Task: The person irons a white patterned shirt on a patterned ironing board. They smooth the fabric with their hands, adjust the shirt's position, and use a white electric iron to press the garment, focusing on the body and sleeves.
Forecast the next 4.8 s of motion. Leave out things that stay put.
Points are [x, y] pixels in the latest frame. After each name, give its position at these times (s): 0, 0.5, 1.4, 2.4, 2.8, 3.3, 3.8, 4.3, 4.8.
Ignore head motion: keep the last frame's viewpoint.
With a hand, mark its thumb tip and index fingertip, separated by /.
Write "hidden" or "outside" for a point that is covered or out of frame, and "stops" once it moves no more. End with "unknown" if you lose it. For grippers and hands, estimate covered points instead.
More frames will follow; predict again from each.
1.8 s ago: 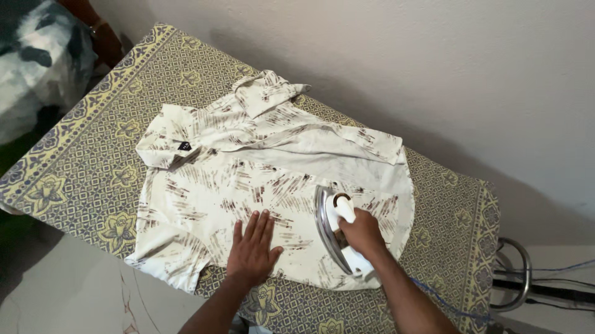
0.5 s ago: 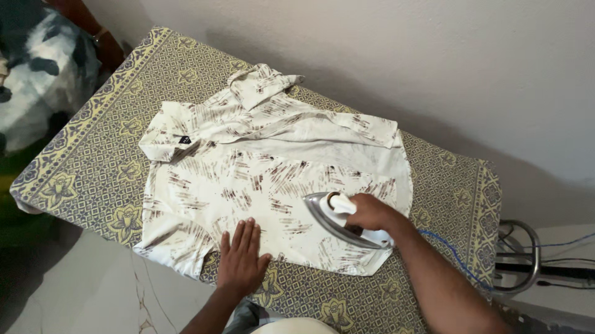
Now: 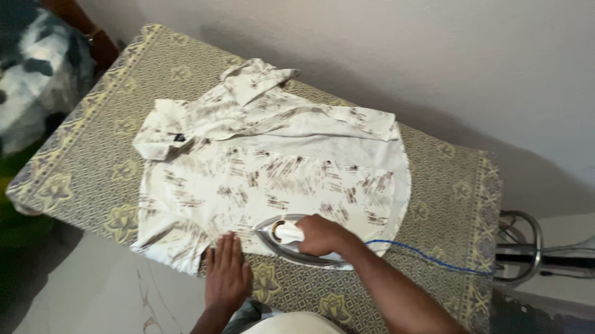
white electric iron: [299, 239] [344, 219] [311, 218] [244, 220] [235, 188] [247, 188] [239, 176] [246, 183] [234, 210]
left hand: [247, 263]/[235, 236] [250, 262]/[233, 237] [264, 274]/[252, 245] [188, 225]/[183, 204] [187, 224]/[184, 203] [184, 237]/[202, 206] [192, 239]/[204, 217] [192, 241]/[200, 219] [172, 219]/[173, 200]
right hand: [300, 248]/[300, 239] [343, 212]/[346, 207] [312, 216]/[311, 210] [247, 216]/[250, 208] [237, 179]/[244, 177] [246, 178]/[250, 177] [239, 156]/[243, 161] [238, 166]/[244, 171] [226, 210]/[233, 206]

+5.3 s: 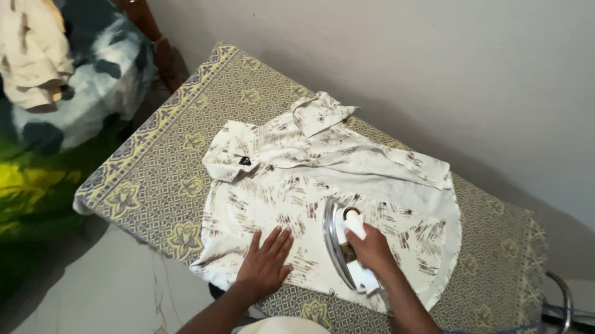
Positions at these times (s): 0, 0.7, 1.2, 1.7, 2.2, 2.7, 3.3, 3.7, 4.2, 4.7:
white electric iron: [350, 247] [298, 219] [292, 218] [277, 210] [268, 218] [260, 211] [258, 212] [257, 210] [269, 218] [265, 218]
left hand: [293, 265]/[292, 234] [237, 234]/[227, 208] [219, 230]/[216, 207] [219, 231]/[212, 205] [215, 225]/[202, 199] [210, 177]/[209, 168] [216, 151]/[218, 147] [216, 185]/[209, 189] [217, 180]/[211, 181] [210, 177]/[208, 178]
right hand: [347, 235]/[350, 236] [294, 206]/[300, 211] [289, 208]/[291, 207] [272, 200]/[277, 203] [265, 211]/[265, 208] [258, 206]/[259, 205] [261, 212]/[264, 207] [259, 207]/[262, 202] [269, 212]/[270, 208] [266, 211]/[268, 205]

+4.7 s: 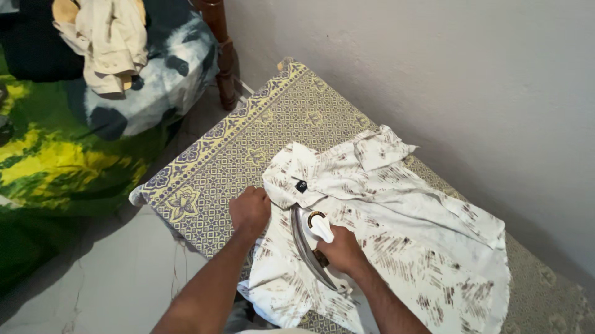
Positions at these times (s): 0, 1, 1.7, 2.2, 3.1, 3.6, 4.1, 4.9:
white electric iron: [317, 249] [314, 240] [306, 254] [325, 248] [343, 280] [380, 272] [370, 331] [388, 289]
left hand: [267, 196]/[264, 196] [262, 240]/[255, 242] [253, 261]/[244, 252] [282, 276]/[280, 249] [279, 280]/[276, 250] [304, 302]/[306, 269] [295, 297]/[302, 272] outside/[312, 304]
right hand: [320, 243]/[321, 236] [317, 240]/[316, 234] [318, 260]/[317, 251] [328, 240]/[330, 237] [348, 284]/[345, 275] [384, 266]/[384, 264] outside/[375, 333] [390, 286]/[388, 283]

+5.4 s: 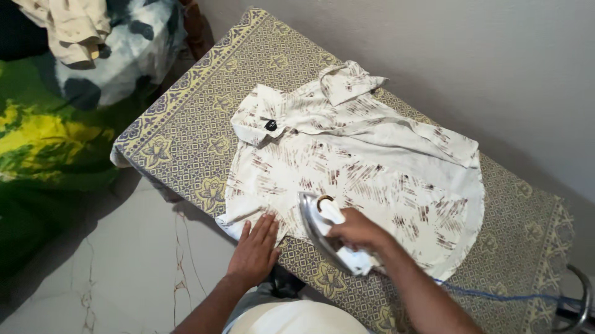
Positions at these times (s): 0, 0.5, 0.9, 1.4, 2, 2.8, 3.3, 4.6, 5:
white electric iron: [332, 234] [327, 239] [400, 251] [453, 256] [482, 267] [449, 285] [479, 274] outside [578, 271]
left hand: [278, 249]/[275, 221] [288, 244]/[289, 217] [295, 247]/[301, 220] [323, 269]/[340, 246] [363, 301]/[381, 276] [381, 331]/[392, 318] [384, 320]/[391, 289] [367, 318]/[384, 289] [381, 314]/[393, 286]
right hand: [330, 236]/[328, 230] [329, 232]/[333, 223] [402, 244]/[404, 245] [456, 244]/[457, 246] [473, 246]/[474, 256] [442, 287]/[438, 271] [470, 249]/[468, 258] [589, 261]/outside [543, 278]/[543, 273]

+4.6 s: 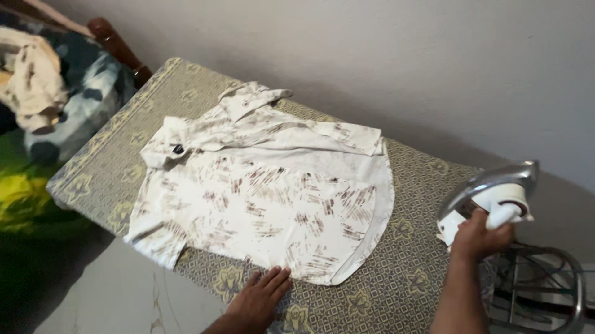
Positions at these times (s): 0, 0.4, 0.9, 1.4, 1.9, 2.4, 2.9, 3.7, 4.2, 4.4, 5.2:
white electric iron: [485, 202] [479, 225] [469, 232] [469, 232] [469, 232] [469, 232] [469, 232] [469, 232] [487, 229] [458, 221] [357, 241]
white patterned shirt: [265, 186] [265, 186] [265, 186] [265, 186] [265, 186] [272, 181] [240, 183] [253, 187] stops
left hand: [270, 312]/[288, 280] [281, 305]/[294, 275] [191, 252]/[186, 251] [149, 247]/[132, 246] [125, 259]/[118, 258] [129, 243]/[121, 231] [149, 218]/[147, 195] [163, 219]/[174, 214] [251, 261]/[269, 239] [262, 242]/[277, 221] [260, 271]/[272, 264]
right hand: [478, 211]/[489, 207] [455, 241]/[457, 235] [379, 280]/[389, 270] [319, 264]/[339, 255] [338, 239]/[348, 230] [351, 186]/[354, 170] [275, 299]/[273, 297] [382, 301]/[398, 295] [465, 243]/[480, 238] [456, 211]/[462, 209] [352, 236]/[364, 226]

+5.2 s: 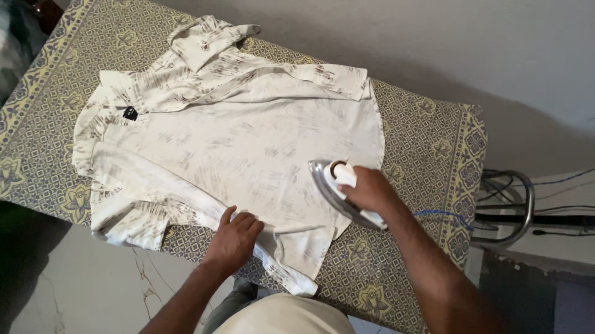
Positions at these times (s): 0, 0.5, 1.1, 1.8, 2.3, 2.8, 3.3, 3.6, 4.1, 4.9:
white electric iron: [344, 193] [332, 212] [305, 222] [276, 188] [250, 220] [231, 161] [169, 203] [179, 167] [139, 191] [109, 164]
white patterned shirt: [232, 148] [234, 160] [234, 164] [226, 163] [222, 161] [215, 155] [192, 150] [189, 144] [185, 144] [208, 137]
left hand: [248, 236]/[259, 227] [247, 257]/[258, 246] [248, 259]/[258, 249] [241, 262]/[250, 253] [189, 242]/[206, 212] [159, 221]/[165, 206] [107, 196]/[122, 172] [108, 199]/[119, 195] [97, 195]/[102, 184] [70, 190]/[76, 193]
right hand: [339, 189]/[349, 177] [329, 209]/[337, 196] [306, 224]/[308, 204] [270, 182]/[282, 172] [261, 221]/[265, 204] [232, 153]/[246, 145] [191, 202]/[202, 189] [195, 162]/[212, 153] [154, 195]/[164, 181] [125, 170]/[140, 158]

